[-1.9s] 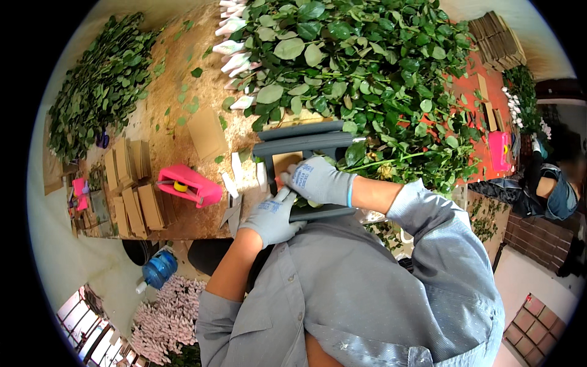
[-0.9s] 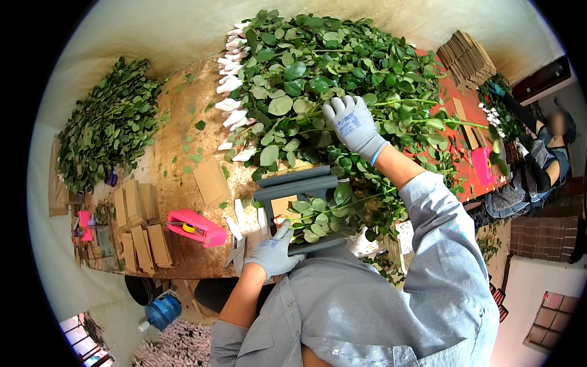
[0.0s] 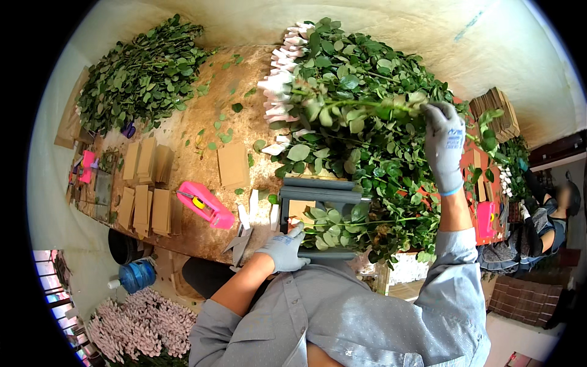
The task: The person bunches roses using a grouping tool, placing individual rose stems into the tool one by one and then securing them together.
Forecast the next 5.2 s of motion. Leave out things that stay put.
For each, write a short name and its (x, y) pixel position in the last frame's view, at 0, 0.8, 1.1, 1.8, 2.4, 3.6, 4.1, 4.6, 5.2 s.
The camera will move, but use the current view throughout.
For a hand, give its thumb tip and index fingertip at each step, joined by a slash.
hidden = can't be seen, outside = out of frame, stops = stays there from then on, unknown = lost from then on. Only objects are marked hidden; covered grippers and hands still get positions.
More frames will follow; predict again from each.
long-stemmed rose: (376, 106) (366, 208) (366, 209) (362, 216) (355, 225) (354, 223) hidden hidden hidden
long-stemmed rose: hidden hidden hidden hidden hidden hidden hidden (367, 151) (512, 91)
white paper bud sleeve: (275, 89) (293, 220) (296, 210) (293, 206) (292, 211) (260, 211) stops
left hand: (309, 262)/(302, 232) (308, 262)/(302, 233) (308, 263)/(302, 234) (307, 263)/(303, 233) (284, 216)/(284, 206) (297, 244)/(302, 232) (292, 241)/(297, 227) stops
right hand: (432, 114)/(425, 104) (400, 209)/(396, 203) (396, 214)/(396, 205) (310, 222)/(306, 205) (304, 215)/(302, 208) (303, 217)/(302, 211) (314, 180)/(309, 167) (350, 157)/(350, 152) (514, 88)/(513, 81)

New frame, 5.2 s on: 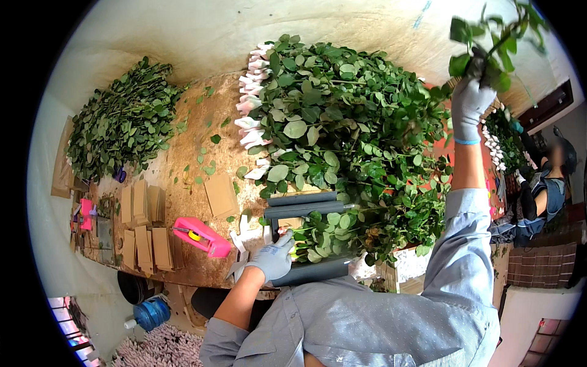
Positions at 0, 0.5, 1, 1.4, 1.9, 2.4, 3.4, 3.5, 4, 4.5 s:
long-stemmed rose: (475, 62) (350, 95) (341, 94) hidden hidden hidden hidden hidden hidden hidden
long-stemmed rose: hidden hidden (352, 159) (351, 158) (352, 213) (352, 219) (350, 219) (350, 218) (358, 219) (362, 218)
white paper bud sleeve: hidden hidden (283, 157) (268, 154) (287, 220) (282, 221) (277, 220) (273, 221) hidden hidden
left hand: (288, 256)/(292, 243) (288, 256)/(291, 242) (289, 256)/(291, 243) (290, 255)/(293, 241) (290, 253)/(294, 240) (288, 255)/(288, 245) (272, 219)/(273, 223) (263, 223)/(262, 228) (290, 242)/(292, 228) (285, 249)/(288, 229)
right hand: (474, 59)/(472, 51) (360, 101)/(357, 83) (337, 159)/(336, 155) (362, 166)/(346, 148) (352, 221)/(349, 214) (299, 231)/(299, 225) (304, 224)/(298, 216) (303, 226)/(296, 217) (302, 225)/(299, 218) (356, 219)/(356, 214)

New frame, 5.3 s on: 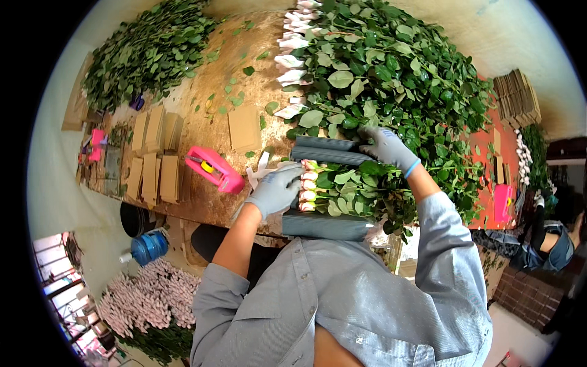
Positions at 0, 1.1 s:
dark gray corrugated wrapping sheet: (330, 153) (334, 188)
left hand: (299, 182)/(304, 170) (284, 213)/(298, 211)
right hand: (362, 146)/(361, 135) (314, 204)/(322, 190)

